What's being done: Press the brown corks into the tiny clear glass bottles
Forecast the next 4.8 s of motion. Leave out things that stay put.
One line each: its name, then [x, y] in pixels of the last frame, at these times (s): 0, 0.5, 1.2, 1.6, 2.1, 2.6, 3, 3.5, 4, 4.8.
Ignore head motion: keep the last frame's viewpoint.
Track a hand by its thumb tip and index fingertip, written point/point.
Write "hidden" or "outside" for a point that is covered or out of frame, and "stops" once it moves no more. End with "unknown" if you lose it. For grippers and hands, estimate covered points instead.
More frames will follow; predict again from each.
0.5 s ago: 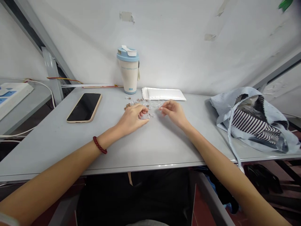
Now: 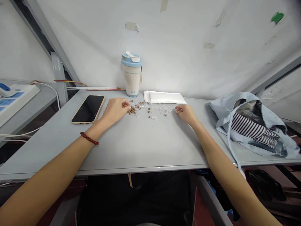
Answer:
tiny clear glass bottle: [175, 110] [176, 108] [153, 116] [155, 116] [155, 116] [153, 119] [165, 113] hidden hidden hidden
small brown cork: hidden [131, 111] [151, 114] [153, 115] [153, 115] [152, 118] hidden hidden hidden hidden
tiny clear glass bottle: hidden hidden hidden hidden hidden hidden hidden [166, 112] [166, 110] [155, 116]
small brown cork: hidden hidden hidden hidden hidden hidden hidden hidden [134, 112] [154, 115]
left hand: [131, 107]/[131, 108] [128, 113]/[131, 115] [152, 114]/[152, 113] [154, 116]/[154, 113] [152, 115]/[154, 115] [155, 122]/[153, 118] [140, 109]/[139, 100] [133, 113]/[136, 113] [132, 112]/[133, 114] [154, 115]/[154, 115]
right hand: [178, 112]/[174, 110] [175, 108]/[171, 106] [153, 117]/[151, 121] [154, 116]/[151, 120] [154, 115]/[152, 120] [150, 119]/[151, 123] [166, 114]/[166, 111] [171, 114]/[165, 114] [166, 111]/[166, 111] [155, 118]/[154, 119]

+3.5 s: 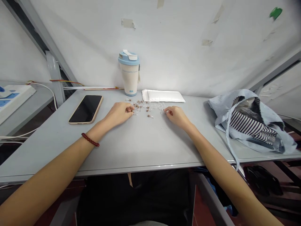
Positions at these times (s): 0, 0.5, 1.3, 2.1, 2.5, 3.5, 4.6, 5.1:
tiny clear glass bottle: [165, 111] [165, 109] [154, 115] [153, 117] [152, 118] hidden hidden hidden
small brown cork: hidden [132, 111] [152, 114] [153, 116] [151, 118] hidden hidden hidden
small brown cork: hidden hidden hidden hidden hidden hidden [140, 111] [151, 115]
left hand: [132, 113]/[135, 112] [131, 111]/[132, 113] [153, 114]/[153, 114] [152, 116]/[154, 118] [154, 121]/[153, 118] [131, 109]/[133, 109] [140, 111]/[140, 112] [152, 116]/[150, 117]
right hand: [170, 113]/[164, 113] [165, 109]/[165, 110] [154, 117]/[153, 118] [153, 120]/[152, 120] [152, 119]/[152, 120] [164, 112]/[164, 109] [160, 113]/[158, 113] [160, 108]/[159, 106]

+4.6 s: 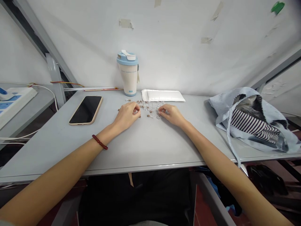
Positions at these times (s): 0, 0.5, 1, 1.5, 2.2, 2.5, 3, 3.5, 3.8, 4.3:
tiny clear glass bottle: [159, 112] [159, 109] [153, 114] [153, 114] hidden hidden hidden hidden hidden hidden
small brown cork: [140, 111] [150, 115] [153, 116] [152, 115] hidden hidden hidden hidden hidden hidden
tiny clear glass bottle: hidden hidden hidden hidden hidden [167, 114] [160, 113] [152, 118] stops
small brown cork: hidden hidden hidden hidden hidden [130, 109] [133, 106] [151, 118] stops
left hand: [139, 111]/[139, 112] [151, 116]/[150, 116] [154, 119]/[152, 121] [155, 120]/[155, 115] [132, 104]/[132, 97] [129, 110]/[131, 109] [134, 107]/[133, 107] [153, 119]/[149, 119] [154, 120]/[149, 119] [153, 119]/[154, 123]
right hand: [160, 113]/[158, 113] [159, 107]/[158, 105] [155, 112]/[152, 110] [152, 115]/[155, 113] [169, 117]/[166, 114] [169, 116]/[167, 117] [162, 115]/[159, 115] [152, 120]/[149, 120] [153, 120]/[147, 120] [150, 121]/[145, 125]

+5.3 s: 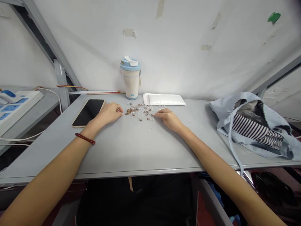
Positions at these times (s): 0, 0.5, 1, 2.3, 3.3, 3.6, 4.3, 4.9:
tiny clear glass bottle: hidden [158, 117] [164, 116] [154, 120] [153, 119] stops
small brown cork: [122, 114] [123, 115] [125, 117] [153, 119] stops
right hand: [163, 117]/[153, 116] [162, 118]/[156, 119] [166, 118]/[164, 116] [153, 122]/[155, 118] [152, 121]/[149, 125] [151, 121]/[149, 125] [153, 121]/[147, 120] [153, 123]/[147, 123]

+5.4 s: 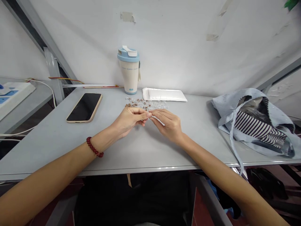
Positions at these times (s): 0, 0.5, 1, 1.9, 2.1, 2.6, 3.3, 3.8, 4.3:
tiny clear glass bottle: hidden hidden [167, 108] [152, 114] [150, 114] [151, 114] hidden hidden hidden
small brown cork: hidden hidden hidden [145, 109] [150, 111] [150, 114] hidden hidden hidden
tiny clear glass bottle: hidden hidden hidden hidden hidden hidden hidden [160, 110] [152, 115]
small brown cork: hidden hidden hidden hidden hidden hidden hidden [129, 108] [150, 115]
left hand: [154, 115]/[150, 117] [156, 117]/[156, 126] [138, 107]/[137, 102] [148, 110]/[145, 104] [152, 112]/[150, 109] [153, 121]/[154, 115] [132, 103]/[134, 100] [130, 109]/[128, 111] [154, 117]/[149, 116]
right hand: [152, 118]/[147, 117] [156, 119]/[146, 119] [168, 108]/[166, 105] [152, 116]/[152, 115] [150, 117]/[150, 116] [151, 116]/[151, 118] [165, 107]/[159, 104] [160, 111]/[157, 112] [151, 118]/[152, 115]

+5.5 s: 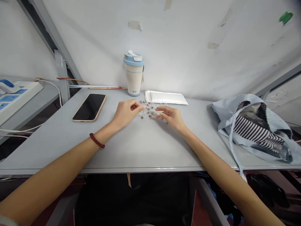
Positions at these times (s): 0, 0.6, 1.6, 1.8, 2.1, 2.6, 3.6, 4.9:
tiny clear glass bottle: hidden [159, 111] [157, 115] [157, 117] [156, 117] [157, 118] hidden hidden
small brown cork: hidden [129, 109] [155, 115] [156, 117] [155, 117] [155, 117] hidden hidden
tiny clear glass bottle: hidden hidden hidden hidden hidden hidden [165, 111] [155, 114]
small brown cork: hidden hidden hidden hidden hidden hidden [131, 107] [154, 114]
left hand: [146, 106]/[140, 111] [128, 109]/[129, 110] [157, 117]/[154, 117] [158, 119]/[154, 119] [158, 118]/[155, 120] [159, 119]/[159, 122] [131, 109]/[132, 109] [154, 119]/[154, 117]
right hand: [157, 113]/[156, 110] [162, 112]/[156, 111] [156, 115]/[155, 116] [155, 116]/[153, 118] [155, 115]/[154, 119] [155, 118]/[153, 120] [166, 113]/[162, 112] [155, 113]/[151, 118]

